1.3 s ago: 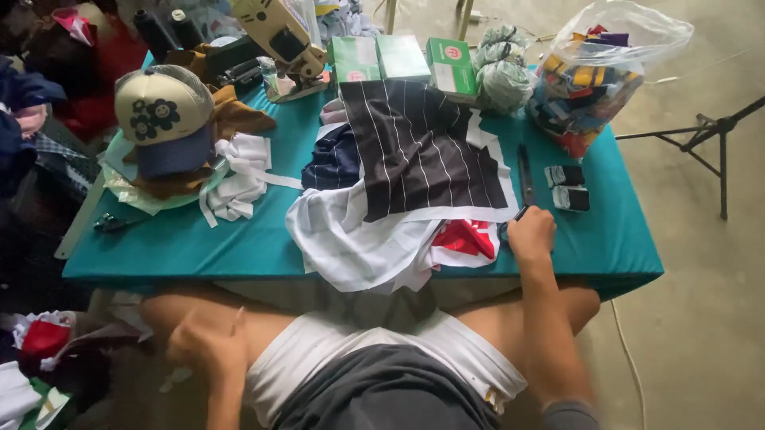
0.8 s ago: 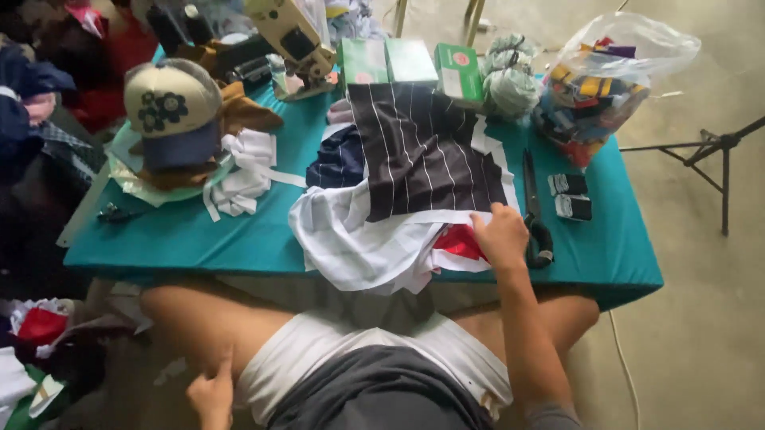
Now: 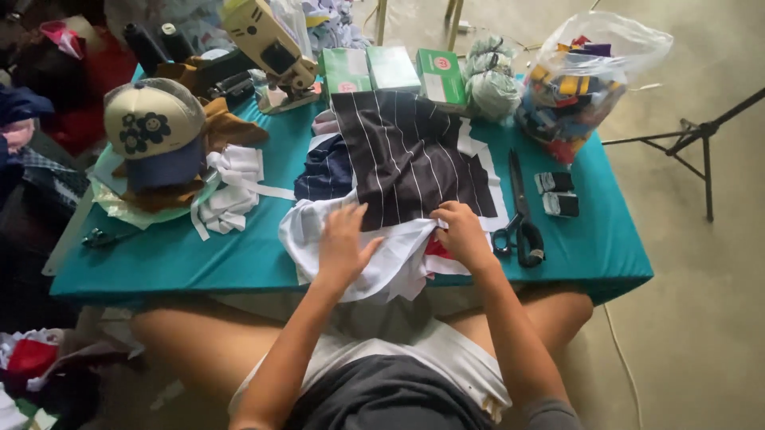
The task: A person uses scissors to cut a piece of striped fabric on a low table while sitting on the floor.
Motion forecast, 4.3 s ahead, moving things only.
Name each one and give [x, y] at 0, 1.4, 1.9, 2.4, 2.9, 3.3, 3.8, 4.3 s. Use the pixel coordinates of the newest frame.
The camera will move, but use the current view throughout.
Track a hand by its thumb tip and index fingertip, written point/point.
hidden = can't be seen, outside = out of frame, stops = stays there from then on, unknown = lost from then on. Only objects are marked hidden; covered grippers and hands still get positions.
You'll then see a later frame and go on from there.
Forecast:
black pinstriped fabric: [416, 162] [407, 146] [407, 139] [405, 163] [406, 141] [402, 160] stops
left hand: [381, 239]/[366, 206] [380, 159]/[377, 167] [377, 135]/[376, 149] [386, 192]/[383, 193] [391, 152]/[390, 154] [381, 197]/[376, 197] [384, 189]/[379, 193] [381, 189]/[376, 191]
right hand: [440, 233]/[431, 219] [445, 191]/[444, 196] [461, 157]/[451, 147] [440, 214]/[426, 207] [441, 184]/[433, 179] [439, 211]/[436, 207] [430, 219]/[427, 208] [442, 220]/[437, 208]

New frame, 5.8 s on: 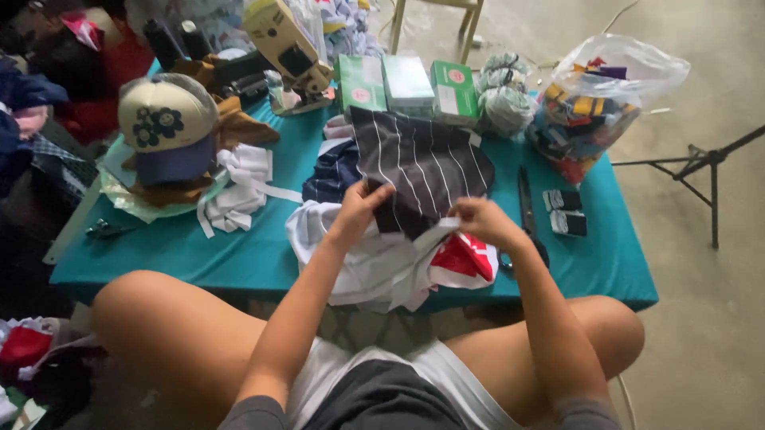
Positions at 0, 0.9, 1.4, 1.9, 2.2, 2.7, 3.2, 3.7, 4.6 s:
large black scissors: [527, 220] [527, 220] [527, 220] [527, 220] [527, 220] [539, 219] [545, 217] [537, 216] [500, 202]
left hand: [396, 185]/[391, 185] [396, 160]/[391, 162] [394, 195]/[388, 195] [400, 193]/[393, 194] [397, 190]/[396, 194] [391, 187]/[388, 191] [391, 195]/[390, 199] [395, 186]/[393, 191] [391, 180]/[392, 186]
right hand: [458, 232]/[449, 220] [465, 209]/[463, 203] [470, 230]/[469, 218] [455, 226]/[453, 217] [454, 226]/[456, 216] [498, 245]/[510, 240] [514, 254]/[529, 245] [506, 241]/[527, 239] [488, 233]/[486, 257]

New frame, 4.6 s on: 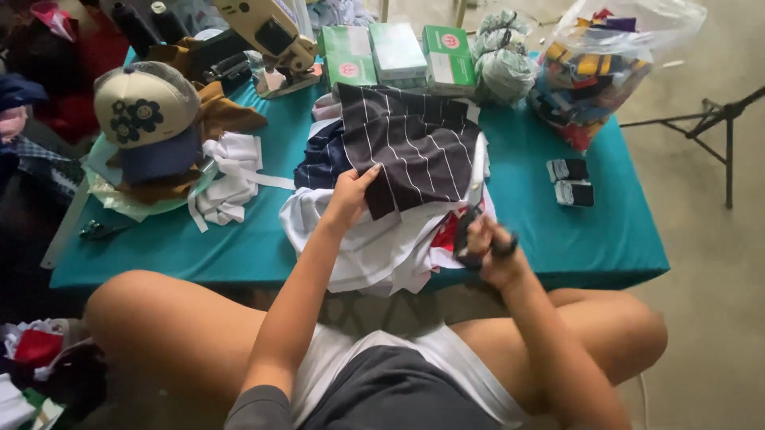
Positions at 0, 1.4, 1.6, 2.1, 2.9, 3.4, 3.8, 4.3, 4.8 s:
large black scissors: [475, 209] [413, 240] [412, 232] [420, 230] [408, 232] stops
left hand: [382, 165]/[383, 171] [370, 153]/[380, 158] [385, 161]/[395, 175] [388, 170]/[395, 180] [377, 155]/[389, 170] [370, 158]/[389, 169] [367, 160]/[388, 170] [371, 163]/[390, 168] [372, 166]/[387, 164]
right hand: [486, 215]/[485, 241] [423, 290]/[418, 278] [414, 278]/[413, 261] [420, 261]/[417, 263] [408, 264]/[408, 271] [409, 267]/[408, 262] stops

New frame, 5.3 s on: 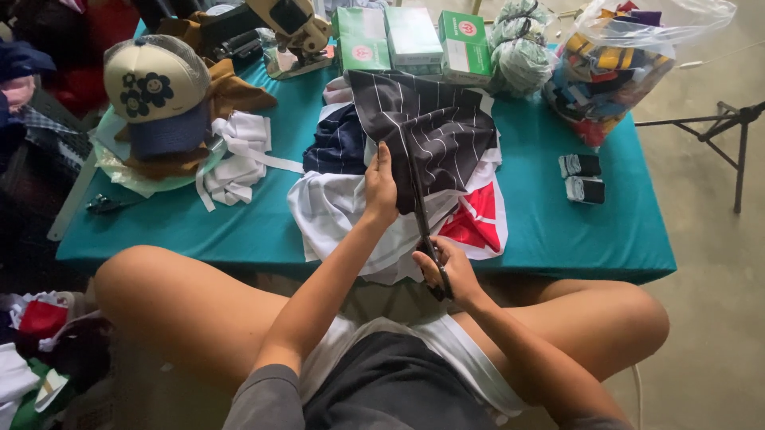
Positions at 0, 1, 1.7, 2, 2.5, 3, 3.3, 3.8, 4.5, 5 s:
black pinstriped fabric: [423, 133] [423, 134] [424, 133] [423, 134] [424, 134] [425, 139] [424, 137] [431, 117] [438, 132] [435, 133]
large black scissors: [423, 222] [427, 223] [434, 221] [495, 227] [529, 184] [536, 197] stops
left hand: [387, 146]/[394, 140] [384, 149]/[402, 147] [379, 148]/[397, 151] [361, 143]/[375, 152] [412, 191]/[393, 179] [428, 160]/[429, 165] [382, 156]/[368, 165] [388, 103]/[382, 101] [388, 158]/[389, 168] [388, 163]/[387, 166]
right hand: [414, 255]/[415, 250] [414, 256]/[420, 250] [437, 254]/[431, 251] [499, 243]/[494, 242] [513, 211]/[526, 211] [455, 205]/[456, 187] [463, 195]/[455, 187] [503, 133]/[499, 125] [456, 194]/[463, 164] [465, 195]/[456, 190]

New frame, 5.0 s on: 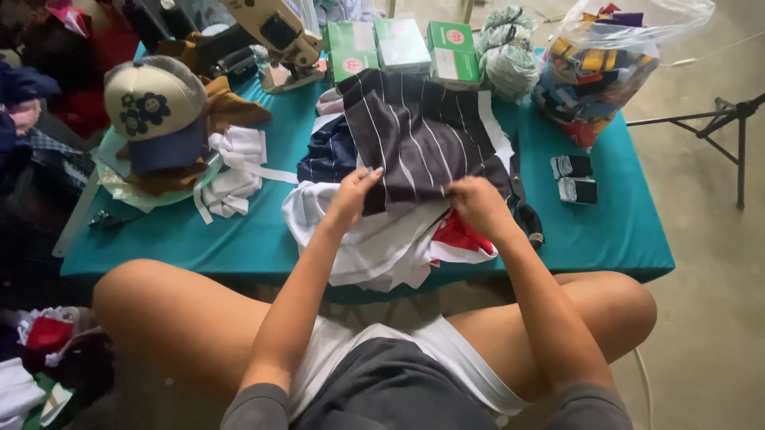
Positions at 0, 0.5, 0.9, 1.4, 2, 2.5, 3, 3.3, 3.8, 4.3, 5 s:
large black scissors: [522, 203] [522, 203] [522, 203] [513, 191] [513, 190] [514, 186] [515, 187] [514, 188] [509, 188] [507, 186] [506, 193]
left hand: [379, 172]/[378, 175] [373, 149]/[376, 157] [385, 174]/[377, 192] [380, 178]/[377, 187] [373, 171]/[374, 182] [384, 177]/[382, 187] [387, 175]/[385, 183] [387, 174]/[384, 182] [392, 168]/[395, 175] [384, 162]/[387, 165] [384, 163]/[385, 166]
right hand: [455, 201]/[445, 196] [474, 176]/[466, 168] [465, 190]/[456, 183] [494, 222]/[504, 217] [493, 219]/[513, 210] [496, 217]/[517, 205] [497, 225]/[512, 209] [503, 231]/[513, 206] [516, 223]/[518, 200] [477, 221]/[507, 197] [493, 188]/[499, 203]

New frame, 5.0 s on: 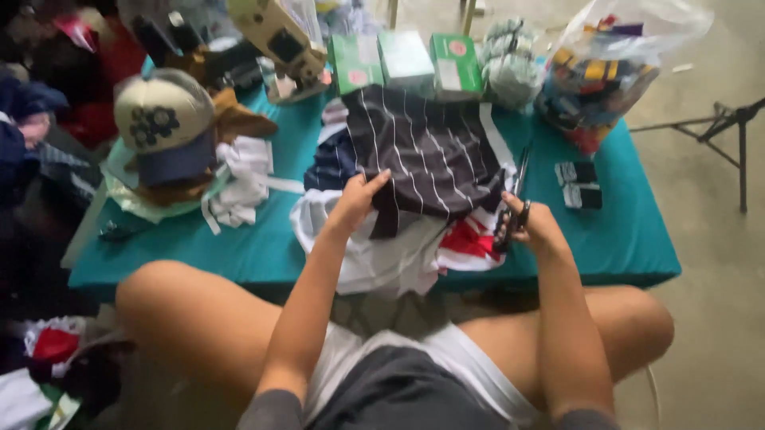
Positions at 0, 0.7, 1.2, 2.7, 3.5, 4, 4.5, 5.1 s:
large black scissors: [515, 201] [510, 197] [471, 213] [415, 231] [413, 227] [414, 238] stops
left hand: [392, 172]/[392, 174] [398, 170]/[395, 181] [388, 167]/[391, 179] [390, 158]/[399, 174] [386, 151]/[397, 168] [388, 151]/[394, 165] [370, 158]/[386, 172] [370, 152]/[384, 173]
right hand: [499, 194]/[505, 210] [492, 197]/[503, 220] [449, 247]/[458, 260] [408, 265]/[403, 257] [409, 259]/[405, 259] [410, 271]/[406, 266] [411, 277]/[406, 263] [408, 281]/[407, 262]

